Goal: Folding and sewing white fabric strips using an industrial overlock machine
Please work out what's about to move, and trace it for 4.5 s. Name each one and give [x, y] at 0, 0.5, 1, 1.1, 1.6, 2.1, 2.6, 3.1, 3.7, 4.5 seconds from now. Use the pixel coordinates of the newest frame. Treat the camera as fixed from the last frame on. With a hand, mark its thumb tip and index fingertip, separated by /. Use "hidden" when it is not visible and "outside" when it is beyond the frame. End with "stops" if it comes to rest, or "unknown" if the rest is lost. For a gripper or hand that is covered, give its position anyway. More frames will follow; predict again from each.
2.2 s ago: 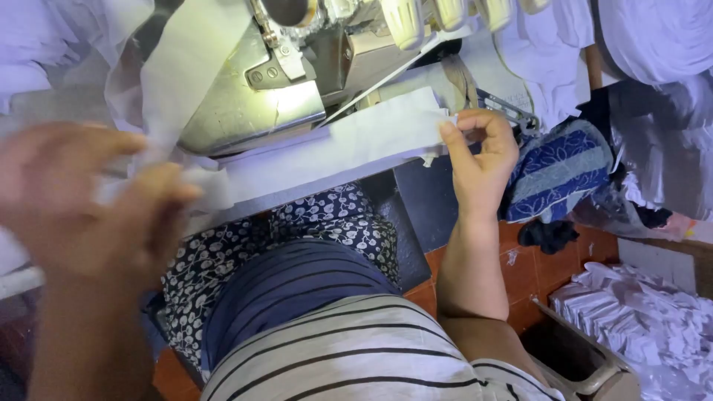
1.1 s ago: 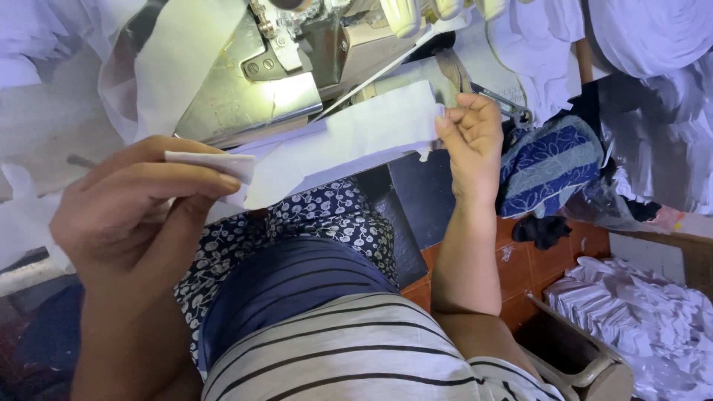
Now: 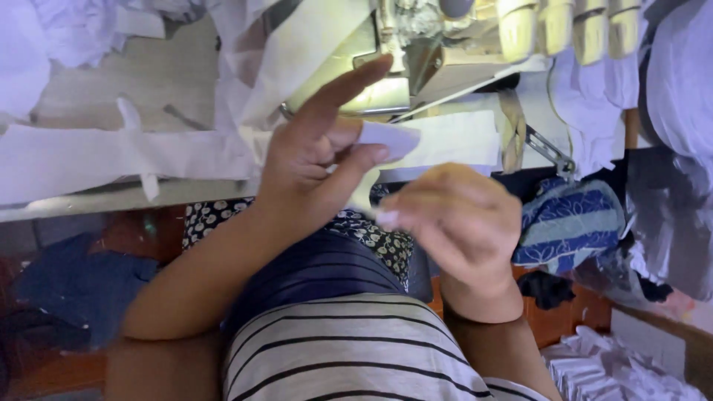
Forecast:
white fabric strip: [379, 150] [376, 161] [366, 105] [370, 103] [345, 63] [325, 28] stops
white fabric strip: hidden hidden hidden hidden hidden [399, 141] [424, 138] [492, 157] [368, 144] [376, 175]
left hand: [391, 147]/[379, 68] [360, 167]/[393, 100] [329, 110]/[352, 107] [323, 100]/[345, 106] [355, 48]/[318, 39] [297, 44]/outside [390, 132]/[411, 135] [502, 169]/[519, 128] [344, 104]/[352, 115] [394, 116]/[356, 45]
right hand: [404, 209]/[384, 215] [380, 155]/[392, 155] [399, 104]/[419, 91] [406, 101]/[416, 95] [413, 62]/[425, 61] [530, 128]/[533, 132] [509, 144]/[512, 149] [511, 171]/[546, 153] [486, 146]/[505, 150] [410, 295]/[390, 288]

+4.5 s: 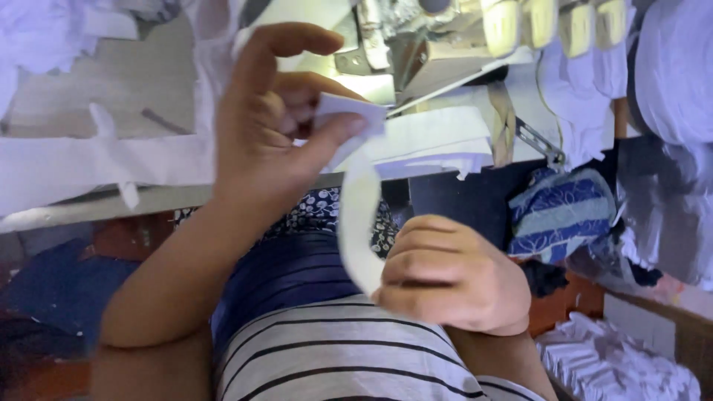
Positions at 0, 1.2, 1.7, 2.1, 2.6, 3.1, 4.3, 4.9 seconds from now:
white fabric strip: [359, 184] [358, 105] [342, 86] [311, 49] [286, 39] stops
white fabric strip: hidden hidden hidden [351, 146] [390, 142] [411, 136] [376, 147] [383, 139]
left hand: [376, 121]/[332, 50] [327, 99]/[343, 93] [305, 78]/[349, 65] [331, 3]/[291, 6] [325, 168]/[344, 178] [408, 159]/[393, 181] [325, 151]/[347, 156] [339, 145]/[366, 156]
right hand: [397, 306]/[378, 298] [383, 99]/[404, 86] [401, 67]/[402, 61] [418, 83]/[427, 79] [475, 121]/[487, 121] [473, 126]/[486, 131] [467, 133]/[491, 121] [484, 124]/[505, 129]

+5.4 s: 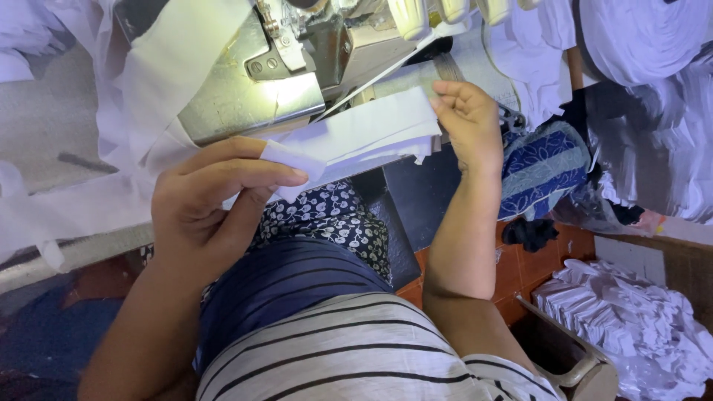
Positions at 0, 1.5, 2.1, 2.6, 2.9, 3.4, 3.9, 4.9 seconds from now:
white fabric strip: [323, 145] [277, 177] [276, 112] [268, 91] [247, 45] [191, 52] stops
white fabric strip: hidden hidden hidden hidden [284, 157] [344, 139] [416, 134] [200, 272]
left hand: [270, 173]/[298, 174] [279, 167]/[256, 99] [260, 105]/[265, 105] [224, 104]/[260, 85] [244, 21]/[214, 36] [293, 182]/[295, 184] [400, 165]/[414, 127] [198, 151]/[155, 155]
right hand: [432, 100]/[435, 86] [297, 164]/[308, 161] [316, 96]/[322, 96] [329, 65]/[322, 58] [328, 62]/[332, 58] [424, 105]/[432, 101] [428, 139]/[438, 108] [314, 366]/[293, 351]

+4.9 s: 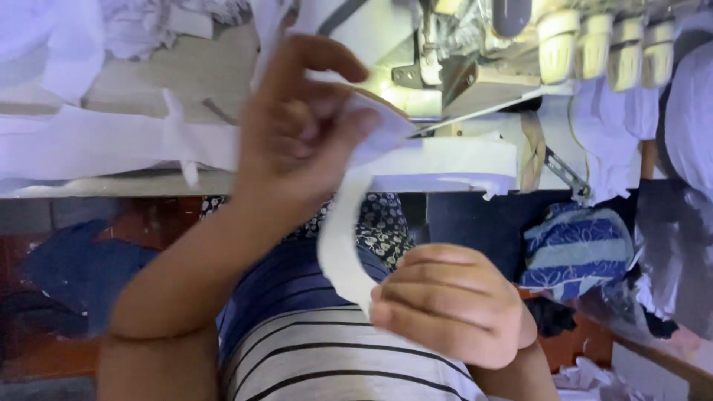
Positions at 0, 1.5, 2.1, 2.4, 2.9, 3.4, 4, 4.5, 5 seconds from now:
white fabric strip: [348, 200] [402, 100] [364, 55] [350, 42] stops
white fabric strip: hidden hidden [398, 153] [398, 153] [459, 153] [493, 183] [507, 163] [410, 149] [382, 149]
left hand: [375, 111]/[348, 103] [355, 96]/[399, 95] [360, 31]/[364, 17] [390, 152]/[404, 159] [431, 181]/[458, 172] [495, 159]/[516, 165] [497, 158]/[505, 174] [369, 128]/[335, 106] [352, 128]/[361, 125]
right hand: [398, 315]/[380, 298] [447, 88]/[450, 83] [497, 103]/[502, 103] [522, 157]/[521, 150] [505, 169]/[521, 176] [523, 193]/[509, 172] [524, 166]/[524, 156] [534, 168]/[524, 167] [459, 187]/[461, 191]

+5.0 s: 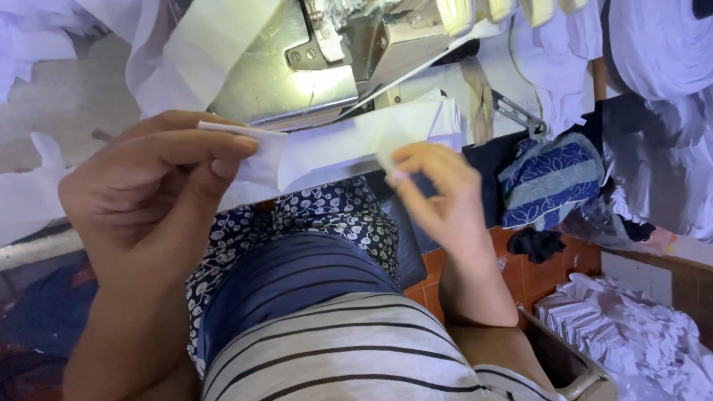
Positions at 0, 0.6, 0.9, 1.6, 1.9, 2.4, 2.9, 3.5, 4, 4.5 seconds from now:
white fabric strip: [295, 154] [312, 151] [320, 155] [317, 100] [317, 91] [288, 39] [247, 58] stops
white fabric strip: hidden hidden hidden hidden hidden [320, 148] [320, 148] [436, 133] [321, 147] [329, 142]
left hand: [233, 150]/[245, 142] [315, 139]/[308, 103] [312, 154]/[309, 98] [288, 93]/[300, 90] [279, 83]/[310, 80] [268, 18]/[262, 20] [242, 48]/[295, 43] [450, 154]/[456, 97] [239, 149]/[253, 141] [276, 168]/[290, 163]
right hand: [399, 168]/[403, 171] [334, 243]/[315, 231] [328, 164]/[329, 154] [346, 89]/[359, 79] [361, 69]/[353, 61] [372, 62]/[379, 54] [445, 121]/[452, 93] [446, 128]/[467, 120] [444, 118]/[453, 119] [458, 119]/[464, 100]

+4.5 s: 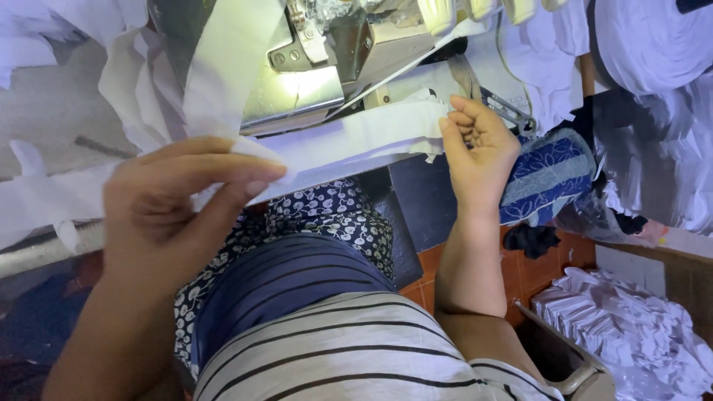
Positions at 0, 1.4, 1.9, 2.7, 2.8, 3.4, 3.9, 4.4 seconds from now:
white fabric strip: [317, 147] [276, 179] [289, 189] [298, 96] [292, 85] [245, 44] [227, 43] [227, 43]
white fabric strip: hidden hidden hidden hidden hidden [326, 148] [351, 136] [348, 146]
left hand: [263, 176]/[277, 170] [297, 161]/[270, 102] [291, 173]/[282, 109] [258, 97]/[292, 93] [251, 87]/[289, 82] [228, 28]/[250, 1] [295, 166]/[311, 166] [349, 154]/[348, 125]
right hand: [447, 121]/[452, 102] [305, 265]/[285, 257] [301, 180]/[305, 175] [342, 80]/[334, 75] [345, 68]/[339, 60] [415, 76]/[420, 71] [429, 117]/[439, 119] [460, 114]/[462, 112]

